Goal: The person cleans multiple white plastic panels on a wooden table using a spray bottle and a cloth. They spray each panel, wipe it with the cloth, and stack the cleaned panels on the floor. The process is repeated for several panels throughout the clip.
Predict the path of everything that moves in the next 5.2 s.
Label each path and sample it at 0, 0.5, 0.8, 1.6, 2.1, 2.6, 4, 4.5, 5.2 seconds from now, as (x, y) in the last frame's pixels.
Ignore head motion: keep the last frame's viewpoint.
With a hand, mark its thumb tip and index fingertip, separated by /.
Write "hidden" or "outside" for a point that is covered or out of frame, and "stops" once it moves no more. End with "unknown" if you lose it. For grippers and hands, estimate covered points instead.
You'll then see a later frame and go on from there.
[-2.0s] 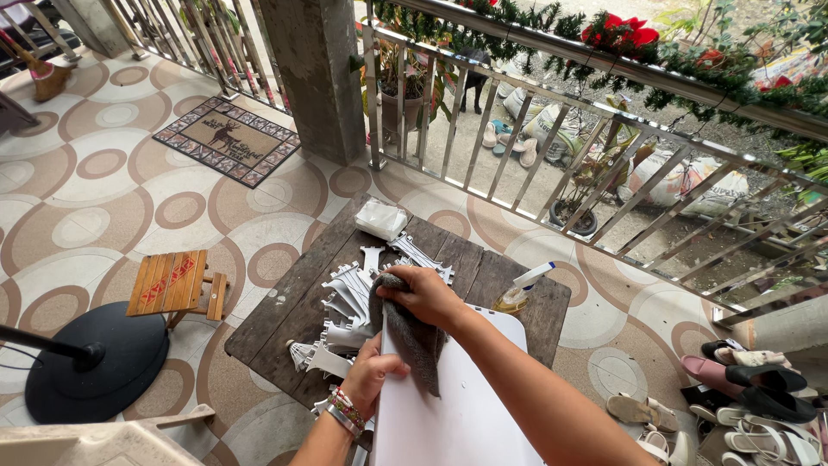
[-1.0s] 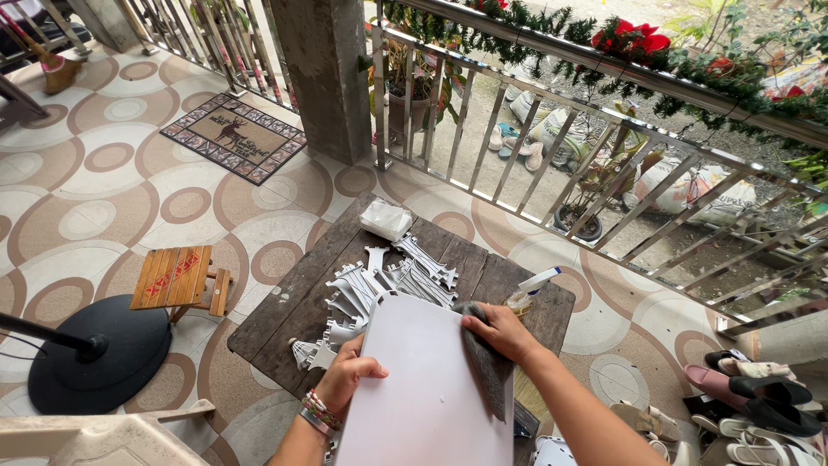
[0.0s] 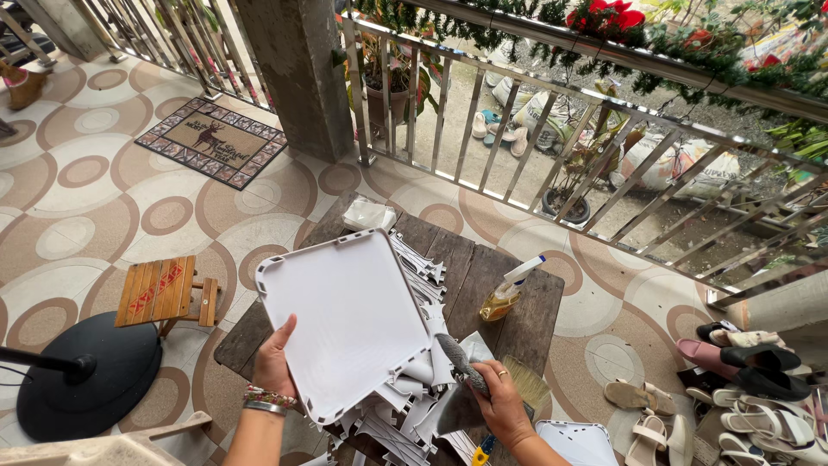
white square plastic panel: (343, 321) (351, 309) (354, 292) (364, 294) (350, 287) (319, 308) (364, 310) (395, 328) (373, 308)
gray cleaning cloth: (462, 384) (439, 393) (439, 393) (439, 393) (439, 393) (439, 393) (413, 300) (367, 326) (345, 346)
spray bottle with yellow liquid: (505, 295) (505, 295) (500, 276) (438, 373) (455, 383) (492, 300) (496, 311) stops
left hand: (293, 318)/(312, 314) (299, 314)/(311, 305) (309, 299)/(320, 291) (316, 300)/(324, 289) (300, 291)/(318, 287) (268, 318)/(289, 311) (316, 319)/(353, 315) (331, 319)/(366, 312) (311, 309)/(347, 304)
right hand: (469, 382)/(471, 362) (486, 287)/(541, 270) (505, 268)/(536, 251) (426, 325)/(427, 324) (426, 344)/(419, 334) (488, 293)/(525, 272) (413, 270)/(425, 253) (360, 288)/(362, 263) (352, 368)/(331, 340)

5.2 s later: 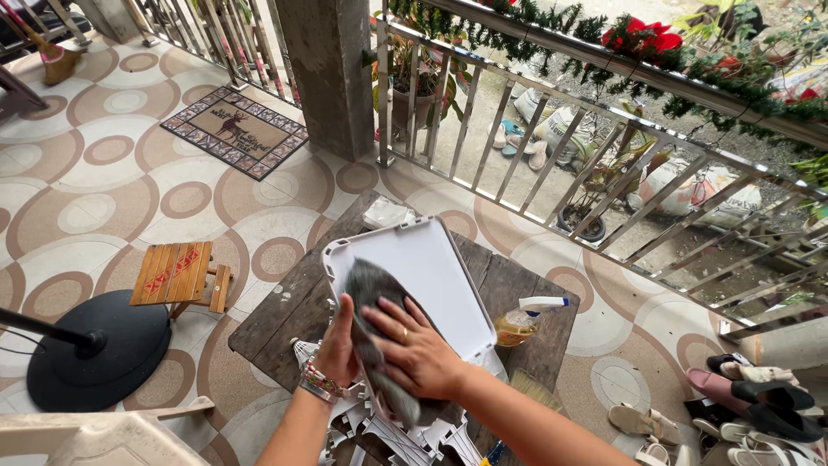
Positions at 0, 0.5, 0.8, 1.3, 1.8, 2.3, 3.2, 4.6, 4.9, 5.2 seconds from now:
white square plastic panel: (408, 304) (424, 313) (420, 332) (419, 283) (413, 281) (430, 284) (413, 280) (437, 335) (429, 327) (422, 298)
gray cleaning cloth: (384, 337) (416, 306) (458, 304) (404, 326) (422, 344) (436, 310) (450, 303) (456, 288) (418, 295) (400, 325)
left hand: (350, 299)/(382, 299) (400, 355)/(400, 327) (392, 359)/(396, 342) (372, 305)/(388, 300) (386, 307)/(390, 305) (381, 291)/(403, 284) (355, 267)/(385, 263) (403, 314)/(410, 316) (390, 330)/(389, 322) (368, 295)/(387, 309)
right hand: (383, 360)/(365, 331) (410, 294)/(414, 263) (463, 262)/(471, 244) (384, 339)/(406, 311) (433, 323)/(439, 293) (433, 280)/(461, 270) (436, 314)/(442, 272) (463, 249)/(479, 243) (416, 271)/(421, 237) (394, 305)/(418, 267)

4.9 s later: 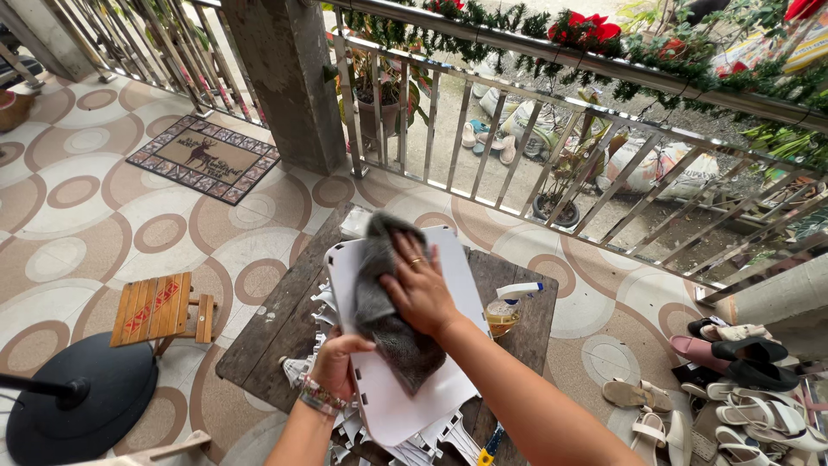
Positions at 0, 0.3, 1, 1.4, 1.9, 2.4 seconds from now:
white square plastic panel: (408, 334) (397, 307) (407, 307) (529, 338) outside outside
gray cleaning cloth: (392, 304) (377, 335) (444, 343) (579, 408) outside outside
left hand: (370, 342)/(369, 334) (343, 311)/(365, 322) (362, 302)/(386, 303) (499, 304)/(506, 293) (682, 421)/(673, 408) outside
right hand: (388, 281)/(390, 247) (369, 317)/(389, 276) (438, 348)/(451, 303) (623, 379)/(617, 379) outside outside

